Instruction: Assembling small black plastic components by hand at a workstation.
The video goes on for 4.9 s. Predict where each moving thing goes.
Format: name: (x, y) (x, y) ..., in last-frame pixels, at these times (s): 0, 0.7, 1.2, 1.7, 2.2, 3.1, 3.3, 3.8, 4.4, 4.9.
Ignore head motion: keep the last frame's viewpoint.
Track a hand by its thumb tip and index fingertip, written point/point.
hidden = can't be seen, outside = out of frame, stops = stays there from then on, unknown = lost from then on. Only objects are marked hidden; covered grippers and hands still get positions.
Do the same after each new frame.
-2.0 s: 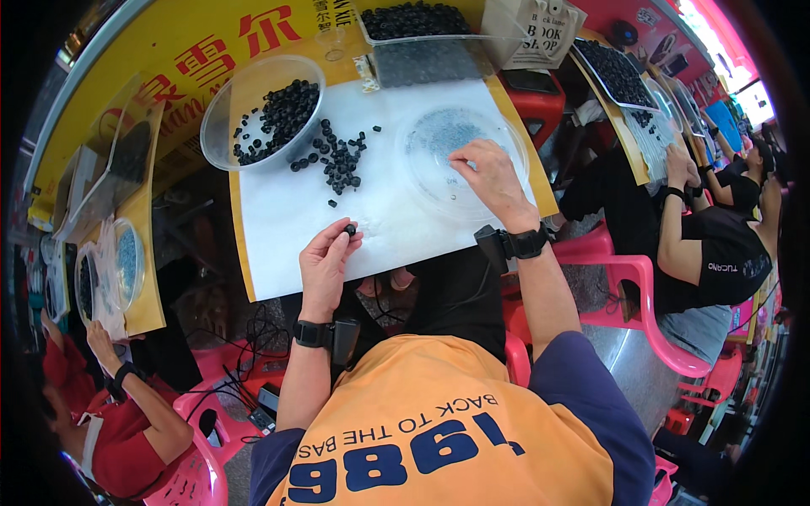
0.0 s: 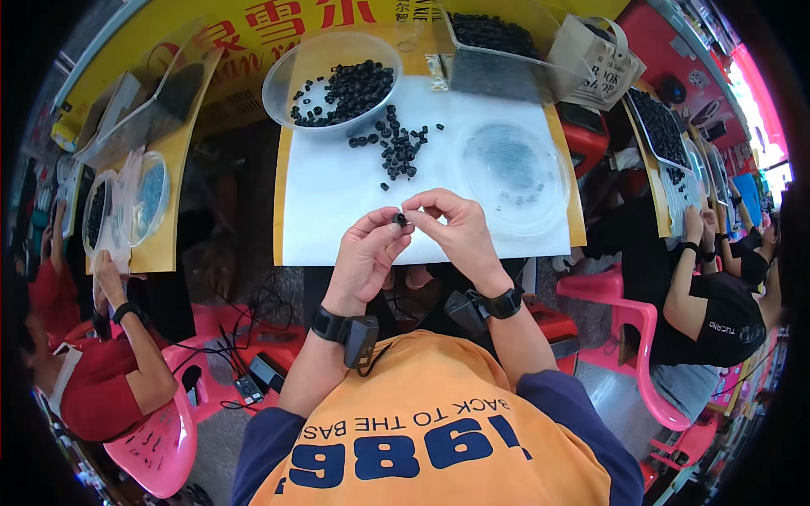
black plastic cap: (400, 220) (397, 240) (373, 228) (368, 226) (380, 226) (384, 230) (384, 230) (392, 245) (397, 240) (407, 235)
small black plastic insert: (383, 186) (383, 186) (387, 187) (390, 198) (395, 220) (388, 231) (388, 231) hidden hidden hidden
left hand: (390, 224)/(393, 211) (383, 236)/(391, 224) (360, 229)/(368, 218) (356, 229)/(362, 216) (368, 230)/(373, 216) (375, 234)/(378, 220) (376, 235)/(378, 220) (379, 242)/(385, 224) (385, 238)/(387, 223) (396, 233)/(400, 219)
right hand: (414, 212)/(408, 203) (404, 238)/(402, 230) (387, 191)/(387, 182) (393, 202)/(389, 193) (402, 220)/(396, 211) (396, 235)/(391, 225) (395, 236)/(392, 229) (395, 253)/(383, 234) (397, 253)/(388, 233) (406, 247)/(396, 225)

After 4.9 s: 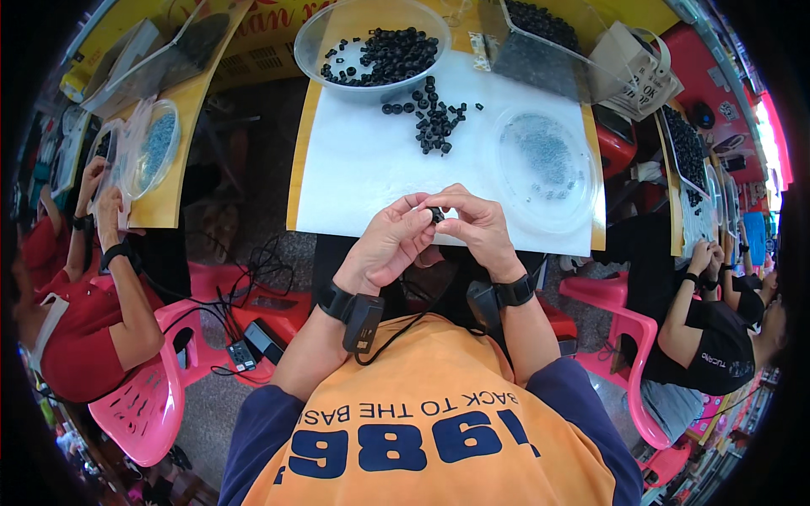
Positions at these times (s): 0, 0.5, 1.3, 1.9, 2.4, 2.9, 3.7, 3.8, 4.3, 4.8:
black plastic cap: (435, 214) (440, 224) (433, 196) (431, 198) (432, 202) (433, 211) (440, 236) (437, 236) (431, 228) (424, 219)
small black plastic insert: hidden hidden hidden (446, 201) (438, 206) (438, 217) hidden hidden hidden (434, 227)
left hand: (425, 210)/(428, 195) (424, 215)/(433, 229) (433, 202)/(434, 199) (419, 193)/(433, 199) (418, 198)/(428, 205) (421, 210)/(430, 210) (425, 227)/(433, 243) (423, 226)/(431, 241) (417, 223)/(426, 235) (409, 214)/(422, 222)
right hand: (433, 226)/(425, 201) (441, 232)/(429, 212) (445, 204)/(442, 196) (451, 204)/(449, 197) (444, 211)/(442, 203) (436, 225)/(439, 206) (437, 249)/(432, 223) (437, 250)/(431, 224) (437, 242)/(438, 223) (440, 234)/(439, 222)

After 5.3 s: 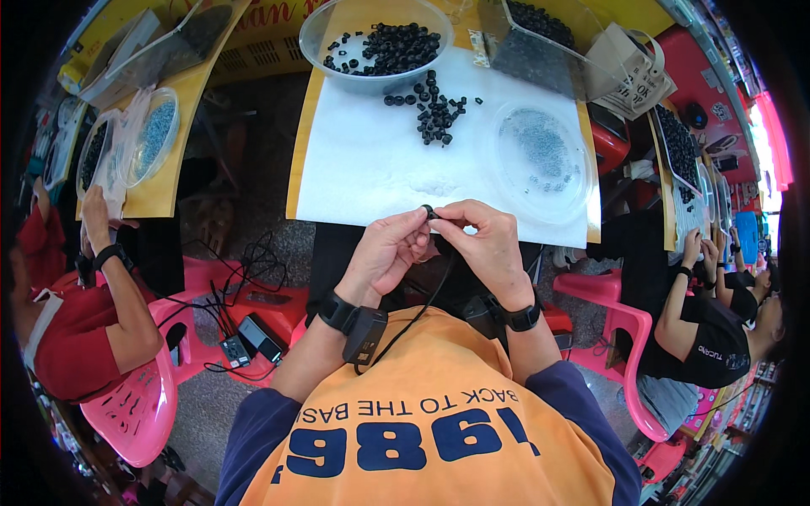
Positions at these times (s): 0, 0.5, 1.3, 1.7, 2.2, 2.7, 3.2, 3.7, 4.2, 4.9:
black plastic cap: (428, 211) (437, 232) (431, 226) (418, 193) (427, 198) (425, 199) (423, 199) (421, 200) (442, 234) hidden
left hand: (415, 207)/(423, 221) (423, 225)/(433, 234) (420, 224)/(431, 233) (415, 191)/(419, 198) (423, 204)/(427, 192) (411, 215)/(417, 199) (416, 220)/(421, 199) (420, 202)/(422, 203) (428, 219)/(428, 244) (411, 213)/(428, 225)
right hand: (438, 221)/(440, 210) (436, 244)/(429, 218) (427, 241)/(419, 217) (422, 203)/(416, 180) (435, 203)/(433, 187) (364, 189)/(348, 164) (380, 189)/(363, 189) (441, 165)/(425, 155) (438, 248)/(433, 220) (538, 59)/(525, 43)

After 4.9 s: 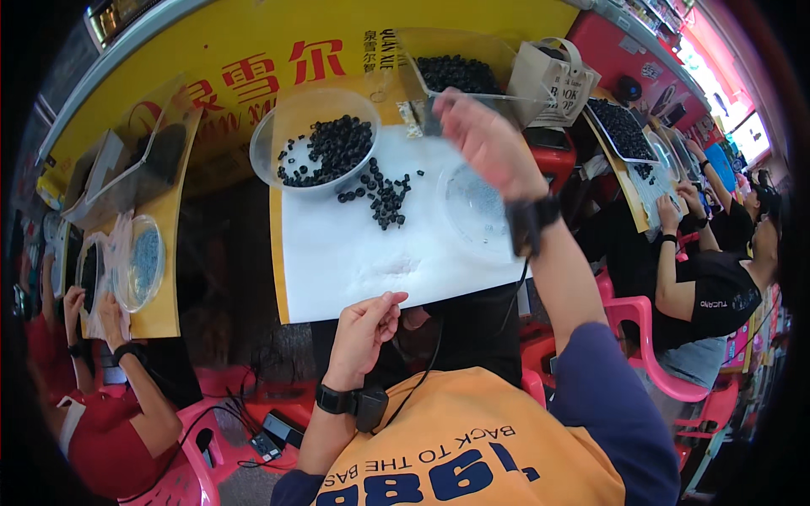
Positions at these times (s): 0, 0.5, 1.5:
black plastic cap: hidden (402, 213) (406, 288)
left hand: (385, 292)/(403, 298) (375, 291)/(391, 293) (396, 283)/(404, 273)
right hand: (453, 121)/(440, 108) (398, 219)/(402, 210) (442, 256)/(436, 251)

